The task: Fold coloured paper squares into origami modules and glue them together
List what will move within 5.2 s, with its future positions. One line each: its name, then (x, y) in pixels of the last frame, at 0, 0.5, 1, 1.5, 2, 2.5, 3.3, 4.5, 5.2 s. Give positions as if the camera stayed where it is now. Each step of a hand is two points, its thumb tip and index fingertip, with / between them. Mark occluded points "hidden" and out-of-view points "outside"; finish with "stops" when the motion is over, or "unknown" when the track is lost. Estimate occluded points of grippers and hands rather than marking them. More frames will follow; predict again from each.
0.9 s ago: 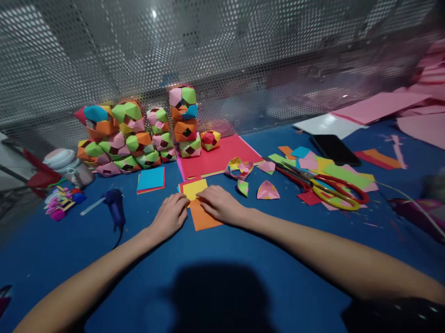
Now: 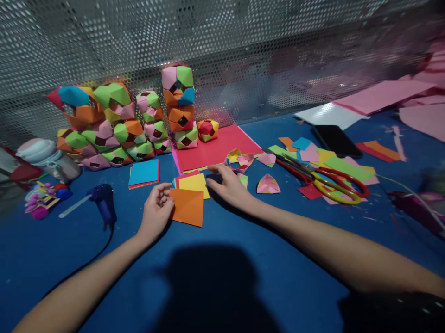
orange paper square: (186, 206) (172, 186) (181, 200) (163, 197) (161, 195) (168, 183) (181, 181) (188, 185) (188, 185)
yellow paper square: (195, 185) (198, 181) (193, 190) (173, 203) (171, 200) (178, 194) hidden hidden hidden
red paper square: hidden hidden (190, 175) (189, 184) (193, 185) (201, 170) (192, 201) (204, 221) (203, 219)
left hand: (173, 198)/(172, 186) (161, 188)/(153, 177) (169, 192)/(166, 192) (161, 190)/(157, 184) (160, 190)/(156, 182) (163, 184)/(154, 178) (178, 195)/(176, 190) (191, 220)/(196, 205) (189, 215)/(191, 206)
right hand: (207, 180)/(206, 171) (209, 182)/(205, 168) (200, 192)/(195, 183) (199, 196)/(196, 190) (200, 190)/(205, 194) (213, 173)/(209, 178) (199, 193)/(199, 198) (213, 214)/(206, 208) (214, 212)/(207, 210)

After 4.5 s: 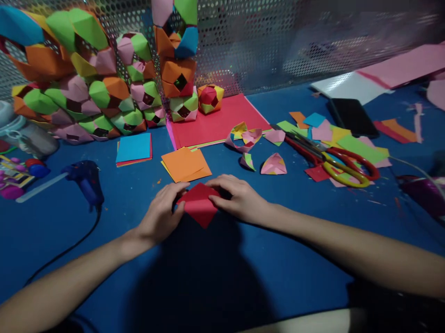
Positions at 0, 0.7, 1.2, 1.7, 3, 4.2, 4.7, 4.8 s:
left hand: (185, 202)/(191, 186) (184, 197)/(186, 187) (186, 197)/(183, 182) (187, 205)/(196, 194) (186, 195)/(191, 197) (183, 191)/(188, 192) stops
right hand: (210, 195)/(203, 189) (212, 194)/(204, 192) (208, 196)/(206, 192) (211, 196)/(205, 196) (215, 196)/(210, 196) (220, 193)/(212, 192) (214, 208)/(209, 209) (214, 210)/(209, 211)

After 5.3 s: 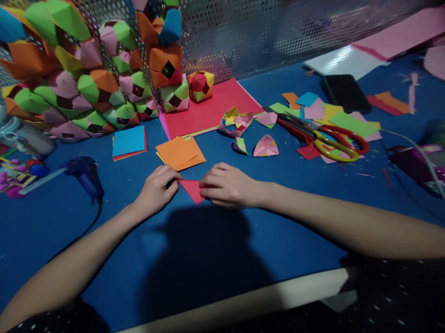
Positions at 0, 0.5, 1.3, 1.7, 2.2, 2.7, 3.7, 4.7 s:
left hand: (177, 180)/(183, 182) (176, 180)/(182, 183) (176, 180)/(183, 182) (174, 180)/(182, 181) (197, 199)/(200, 201) (195, 199)/(199, 198) (195, 198)/(194, 193) (182, 191)/(189, 179)
right hand: (208, 196)/(203, 195) (209, 197)/(203, 195) (208, 198)/(204, 197) (209, 201)/(207, 198) (212, 201)/(210, 201) (213, 198)/(208, 198) (229, 196)/(233, 199) (215, 181)/(216, 183)

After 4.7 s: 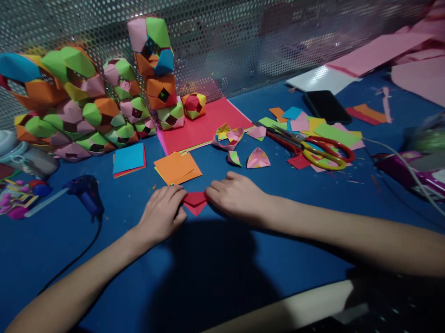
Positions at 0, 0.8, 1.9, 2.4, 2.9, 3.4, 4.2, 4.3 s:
left hand: (182, 205)/(188, 194) (185, 195)/(183, 195) (180, 198)/(188, 194) (179, 197)/(187, 195) (179, 202)/(186, 201) (184, 201)/(183, 198) (187, 195)/(185, 185) (188, 196)/(185, 190)
right hand: (213, 195)/(215, 197) (195, 195)/(199, 187) (206, 195)/(193, 195) (203, 199)/(195, 199) (211, 196)/(212, 200) (207, 188)/(197, 184) (202, 192)/(195, 180) (200, 193)/(194, 182)

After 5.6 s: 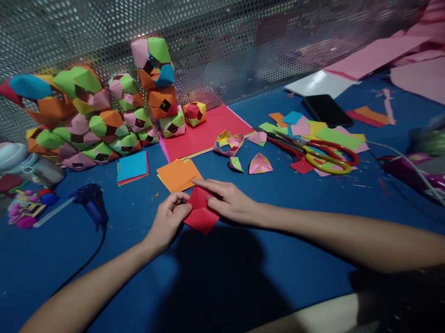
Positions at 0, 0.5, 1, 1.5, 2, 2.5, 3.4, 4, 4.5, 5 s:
red paper square: (202, 210) (192, 200) (190, 205) (196, 212) (202, 219) (203, 223) (197, 217) (195, 215) (199, 214) (199, 215)
left hand: (192, 205)/(191, 202) (186, 197)/(180, 191) (185, 197)/(183, 192) (190, 202)/(191, 198) (199, 208)/(198, 211) (201, 210)/(198, 213) (194, 206)/(196, 208) (190, 206)/(198, 206) (189, 214)/(197, 205) (195, 206)/(198, 207)
right hand: (210, 198)/(190, 182) (202, 192)/(205, 194) (201, 192)/(202, 187) (200, 194)/(202, 193) (197, 201)/(201, 202) (196, 203)/(197, 206) (202, 203)/(197, 206) (201, 206)/(197, 210) (203, 204)/(200, 204) (203, 205)/(202, 206)

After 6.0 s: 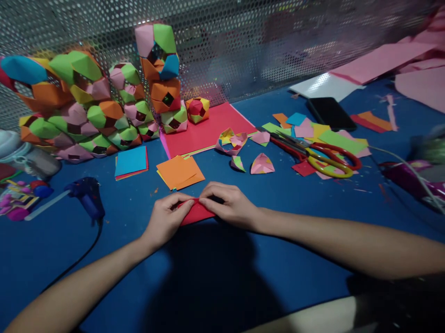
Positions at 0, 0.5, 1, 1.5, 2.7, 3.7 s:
right hand: (202, 200)/(201, 204) (201, 200)/(197, 202) (203, 201)/(198, 204) (203, 202)/(197, 204) (204, 197)/(201, 204) (199, 208)/(198, 206)

